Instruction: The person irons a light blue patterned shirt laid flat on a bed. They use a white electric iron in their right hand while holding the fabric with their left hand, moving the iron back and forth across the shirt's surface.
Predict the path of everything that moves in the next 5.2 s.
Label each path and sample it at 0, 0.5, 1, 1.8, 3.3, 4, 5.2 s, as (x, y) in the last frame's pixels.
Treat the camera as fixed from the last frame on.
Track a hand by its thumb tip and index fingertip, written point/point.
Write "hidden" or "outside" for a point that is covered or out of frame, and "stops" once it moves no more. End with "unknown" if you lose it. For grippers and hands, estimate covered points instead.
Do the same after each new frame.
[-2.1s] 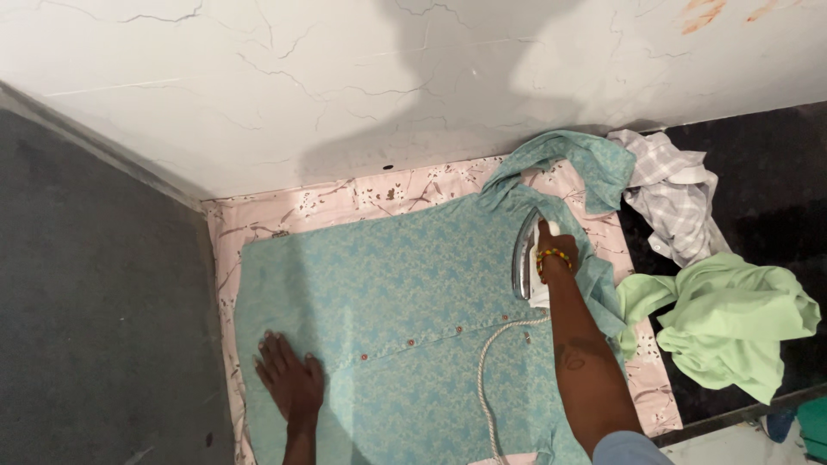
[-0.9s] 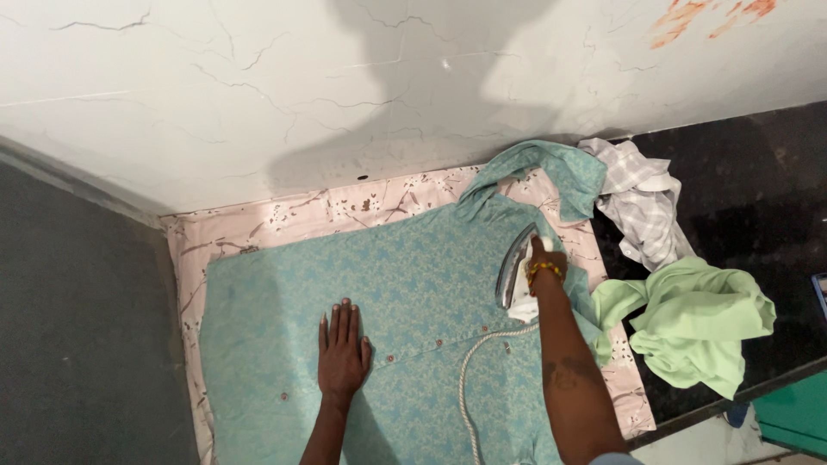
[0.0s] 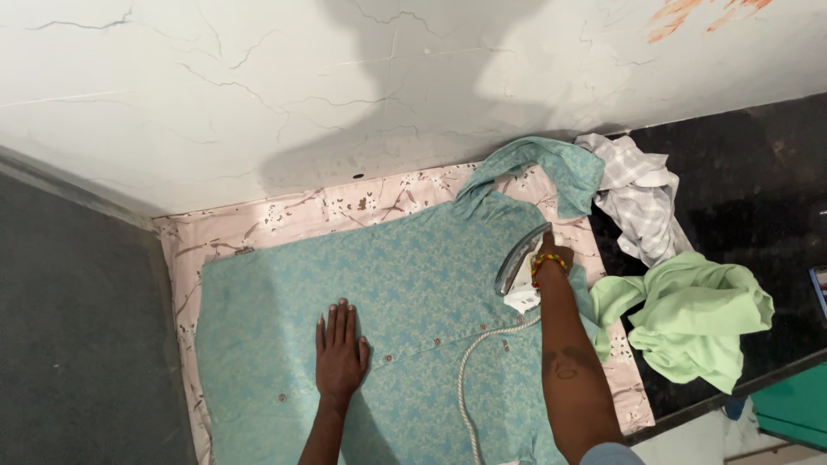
white electric iron: (523, 266) (506, 264) (492, 283) (467, 270) (426, 268) (406, 282) (372, 291)
left hand: (360, 337)/(349, 307) (358, 337)/(347, 306) (359, 337)/(348, 305) (357, 337)/(346, 305) (355, 338)/(344, 307) (355, 339)/(344, 308) (338, 342)/(316, 312)
right hand: (546, 231)/(550, 258) (508, 231)/(518, 258) (485, 254)/(498, 280) (455, 247)/(474, 261) (410, 246)/(428, 262) (388, 261)/(408, 275) (347, 285)/(375, 282)

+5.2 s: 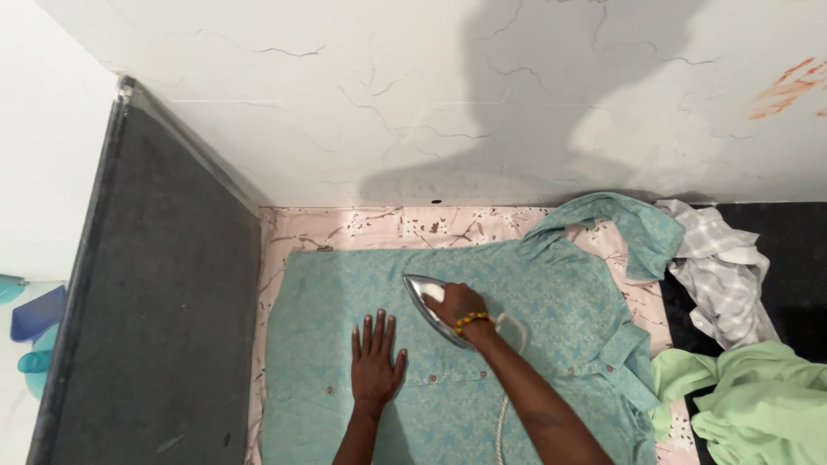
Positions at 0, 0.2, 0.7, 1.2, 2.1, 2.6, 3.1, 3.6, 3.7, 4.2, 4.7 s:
white electric iron: (442, 307) (466, 291) (453, 280) (388, 272) (388, 280) (489, 297) (480, 298) (379, 305) (360, 308) (345, 316) (439, 324)
left hand: (403, 348)/(390, 315) (387, 344)/(371, 313) (380, 343)/(365, 313) (379, 344)/(358, 315) (379, 346)/(355, 317) (379, 347)/(354, 318) (373, 350)/(348, 325) (354, 359)/(323, 341) (351, 360)/(318, 344) (345, 365)/(312, 350) (343, 368)/(310, 353)
right hand: (422, 297)/(445, 300) (444, 288)/(466, 282) (428, 281)/(451, 276) (362, 279)/(391, 274) (361, 289)/(386, 281) (473, 305)/(493, 295) (459, 305)/(477, 297) (352, 320)/(378, 308) (333, 325)/(361, 312) (318, 333)/(343, 320) (417, 334)/(435, 322)

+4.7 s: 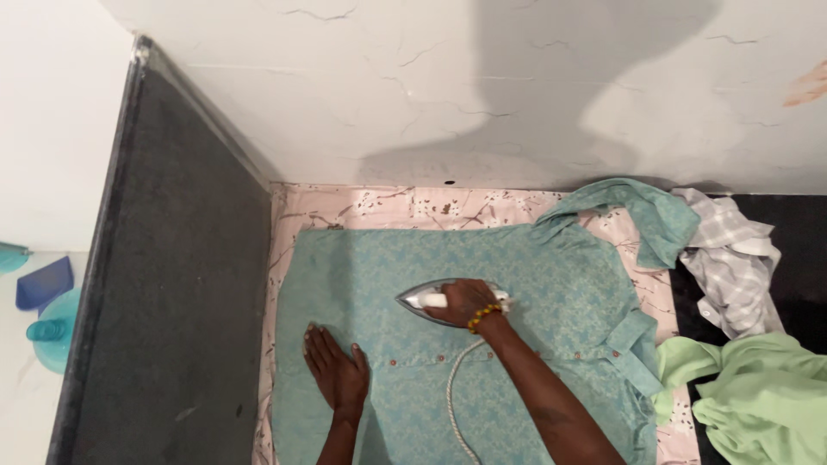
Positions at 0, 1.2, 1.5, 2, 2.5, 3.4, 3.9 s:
white electric iron: (448, 302) (537, 321) (534, 319) (528, 322) (451, 330) (537, 327) (470, 332)
left hand: (352, 343)/(319, 327) (377, 367)/(352, 338) (375, 368)/(350, 339) (388, 366)/(354, 338) (400, 379)/(395, 339) (400, 373)/(401, 327) (400, 375)/(391, 324)
right hand: (427, 312)/(444, 300) (521, 324)/(539, 306) (514, 321)/(536, 308) (508, 331)/(525, 315) (432, 346)/(449, 323) (518, 335)/(535, 319) (450, 346)/(465, 324)

